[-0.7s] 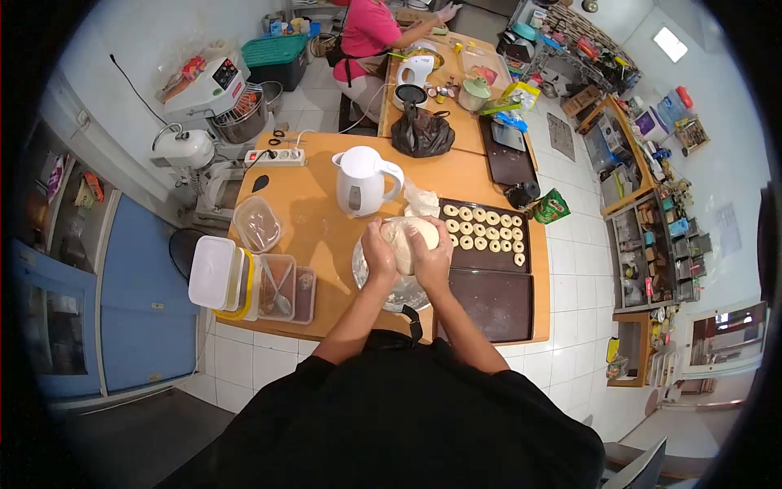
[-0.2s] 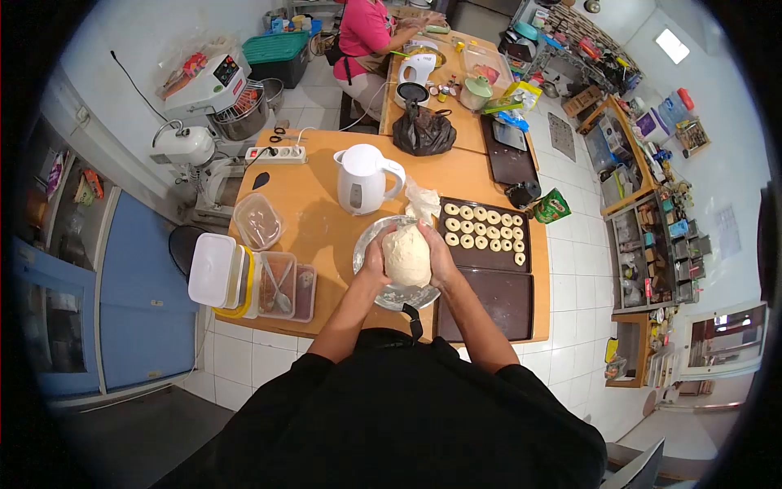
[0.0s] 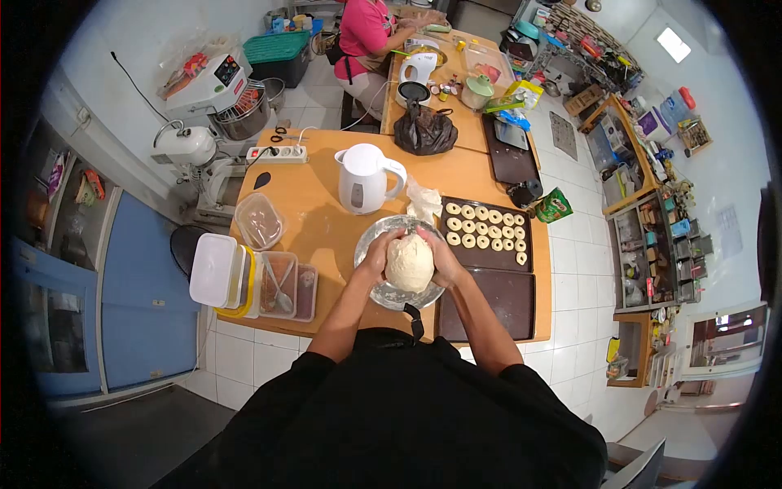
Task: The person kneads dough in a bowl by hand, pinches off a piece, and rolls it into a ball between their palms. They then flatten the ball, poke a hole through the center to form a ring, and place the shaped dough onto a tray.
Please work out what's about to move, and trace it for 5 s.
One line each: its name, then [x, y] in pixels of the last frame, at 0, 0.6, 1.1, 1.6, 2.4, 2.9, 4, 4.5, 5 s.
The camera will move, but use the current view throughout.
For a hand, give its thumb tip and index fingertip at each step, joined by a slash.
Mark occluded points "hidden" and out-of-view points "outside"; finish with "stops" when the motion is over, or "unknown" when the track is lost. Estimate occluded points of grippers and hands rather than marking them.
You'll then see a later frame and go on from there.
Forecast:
large ball of pale dough: [409, 262] [404, 256] [395, 263] [394, 263] [393, 264] [395, 260] [393, 272] [395, 268] [398, 265]
left hand: [396, 225]/[412, 234] [383, 232]/[408, 228] [379, 237]/[370, 227] [365, 260]/[351, 247] [360, 263]/[354, 252] stops
right hand: [418, 225]/[400, 234] [427, 219]/[439, 202] [401, 240]/[410, 226] [386, 263]/[388, 266] [374, 273]/[379, 276] [388, 237]/[391, 245] [402, 242]/[392, 253] [395, 304]/[402, 292] [377, 273]/[384, 287]

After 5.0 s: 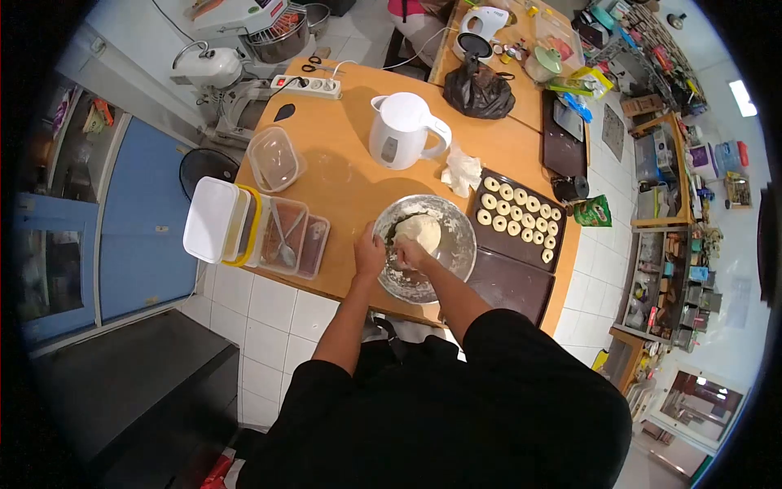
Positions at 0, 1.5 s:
right hand: [395, 239]/[399, 254] [432, 213]/[433, 209]

